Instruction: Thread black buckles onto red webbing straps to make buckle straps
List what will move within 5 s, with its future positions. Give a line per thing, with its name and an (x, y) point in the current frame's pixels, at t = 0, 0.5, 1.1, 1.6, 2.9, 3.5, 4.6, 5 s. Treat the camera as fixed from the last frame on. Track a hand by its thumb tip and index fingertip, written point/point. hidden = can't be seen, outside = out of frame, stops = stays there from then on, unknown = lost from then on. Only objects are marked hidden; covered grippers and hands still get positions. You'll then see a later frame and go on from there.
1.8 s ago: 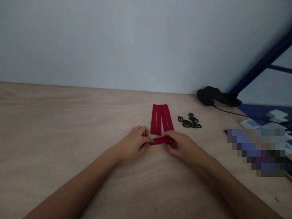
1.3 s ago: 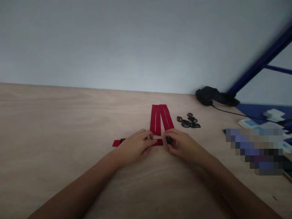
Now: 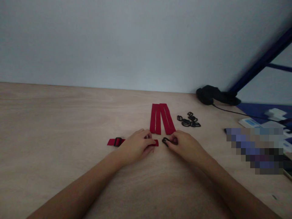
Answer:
red webbing strap with black slider: (133, 143) (135, 144) (131, 144) (133, 142) (126, 146) (124, 146) (135, 142) (139, 142)
black oval ring buckle: (166, 141) (166, 140) (165, 140) (165, 141) (158, 140) (159, 139) (151, 140) (153, 142)
left hand: (154, 147)/(157, 145) (136, 139)/(134, 143) (118, 145)/(118, 145) (148, 141)/(153, 138) (149, 139)/(153, 139) (152, 143)/(157, 136) (153, 147)/(154, 138) (156, 150)/(157, 140)
right hand: (167, 140)/(171, 143) (165, 140)/(169, 140) (165, 139)/(169, 142) (165, 141)/(170, 142) (161, 142)/(165, 139) (160, 140)/(163, 144) (158, 150)/(157, 146) (159, 138)/(155, 142)

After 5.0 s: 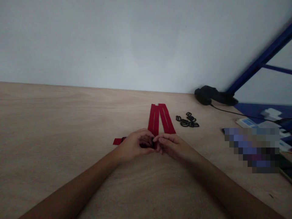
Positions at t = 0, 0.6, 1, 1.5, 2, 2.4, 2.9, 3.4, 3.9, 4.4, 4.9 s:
red webbing strap with black slider: (138, 143) (138, 143) (143, 141) (143, 141) (145, 140) (147, 137) (146, 135) (148, 137) (150, 137) (155, 142) (154, 143)
black oval ring buckle: (152, 142) (152, 143) (153, 142) (154, 144) (154, 142) (155, 143) (156, 141) (159, 142) (161, 142) (168, 149) (168, 143)
left hand: (155, 151)/(156, 141) (153, 150)/(154, 139) (154, 151)/(156, 139) (155, 152)/(157, 141) (156, 151)/(157, 140) (158, 151)/(160, 141) (160, 149)/(159, 137) (152, 140)/(153, 138) (154, 140)/(152, 138) (140, 139)/(150, 133) (148, 147)/(154, 137)
right hand: (158, 139)/(154, 143) (157, 150)/(155, 150) (157, 139)/(160, 147) (158, 143)/(157, 148) (159, 141)/(161, 142) (156, 139)/(159, 141) (155, 147)/(157, 138) (160, 143)/(152, 138) (157, 145)/(154, 141) (163, 143)/(164, 148) (159, 140)/(156, 141)

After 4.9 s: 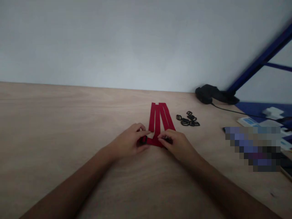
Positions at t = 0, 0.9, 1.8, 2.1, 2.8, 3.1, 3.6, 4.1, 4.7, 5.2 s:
black oval ring buckle: (168, 142) (167, 141) (165, 147) (166, 147) hidden hidden hidden hidden hidden (161, 150)
left hand: (149, 146)/(154, 136) (150, 143)/(153, 143) (147, 145)/(154, 139) (146, 146)/(155, 139) (152, 148)/(161, 140) (151, 147)/(159, 138) (151, 142)/(149, 145) (150, 142)/(148, 146) (151, 143)/(154, 137) (155, 145)/(155, 141)
right hand: (159, 139)/(157, 140) (164, 145)/(162, 143) (153, 149)/(151, 144) (154, 146)/(151, 144) (155, 145)/(151, 146) (154, 145)/(150, 146) (155, 143)/(152, 144) (153, 148)/(150, 140) (155, 142)/(154, 136) (157, 140)/(156, 129)

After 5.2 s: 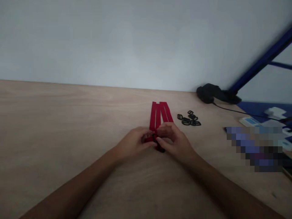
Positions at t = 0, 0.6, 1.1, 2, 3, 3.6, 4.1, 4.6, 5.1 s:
red webbing strap with black slider: (153, 139) (153, 139) (153, 138) (150, 137) (151, 135) (153, 134) (156, 137) (155, 138) (156, 145)
black oval ring buckle: (162, 150) (157, 150) (154, 144) (153, 145) (153, 140) hidden hidden hidden hidden
left hand: (156, 144)/(156, 140) (157, 144)/(159, 140) (153, 138)/(153, 135) (154, 143)/(155, 137) (154, 140)/(154, 135) (154, 136)/(155, 131) (153, 135)/(156, 134) (156, 141)/(155, 140) (157, 144)/(162, 144)
right hand: (158, 139)/(157, 129) (163, 139)/(157, 139) (161, 139)/(156, 138) (159, 142)/(154, 141) (158, 140)/(153, 140) (160, 138)/(154, 137) (160, 138)/(158, 139) (159, 142)/(157, 144) (157, 152)/(156, 142)

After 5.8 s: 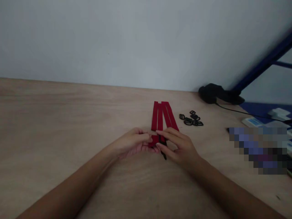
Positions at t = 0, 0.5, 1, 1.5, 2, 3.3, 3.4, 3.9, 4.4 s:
red webbing strap with black slider: (157, 141) (161, 142) (156, 141) (153, 140) (155, 141) (156, 141) (156, 141) (154, 140) (136, 128)
black oval ring buckle: (164, 154) (166, 148) (168, 144) (165, 142) (167, 144) (165, 144) (164, 143) (163, 145) (137, 140)
left hand: (155, 142)/(160, 140) (155, 141)/(155, 145) (147, 140)/(144, 144) (145, 131)/(145, 133) (150, 142)/(155, 143) (150, 145)/(161, 146) (150, 145)/(161, 145) (149, 142)/(155, 145) (138, 132)/(137, 134)
right hand: (159, 144)/(154, 133) (158, 148)/(153, 137) (159, 149)/(156, 137) (163, 142)/(160, 134) (160, 145)/(156, 141) (164, 150)/(159, 142) (164, 149)/(158, 143) (163, 149)/(155, 143) (162, 148)/(155, 143)

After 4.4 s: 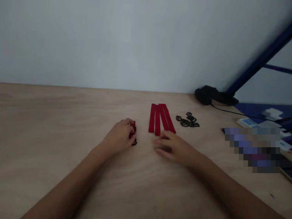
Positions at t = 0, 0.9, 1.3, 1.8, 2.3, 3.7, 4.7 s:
red webbing strap with black slider: (133, 131) (124, 117) stops
black oval ring buckle: (134, 143) (122, 124) (120, 124) stops
plain red webbing strap: (152, 118) (152, 118) (153, 118) (149, 127) (151, 131) (150, 147) (152, 149)
left hand: (136, 135)/(134, 137) (120, 122)/(125, 122) (119, 120)/(121, 121) (120, 122)/(122, 122) (121, 122)/(122, 125) (145, 149)/(152, 151) (147, 152)/(152, 154)
right hand: (159, 150)/(152, 145) (159, 147)/(155, 145) (153, 149)/(150, 135) (151, 160)/(148, 150) (153, 150)/(152, 146) (179, 122)/(177, 119) (193, 122)/(194, 121)

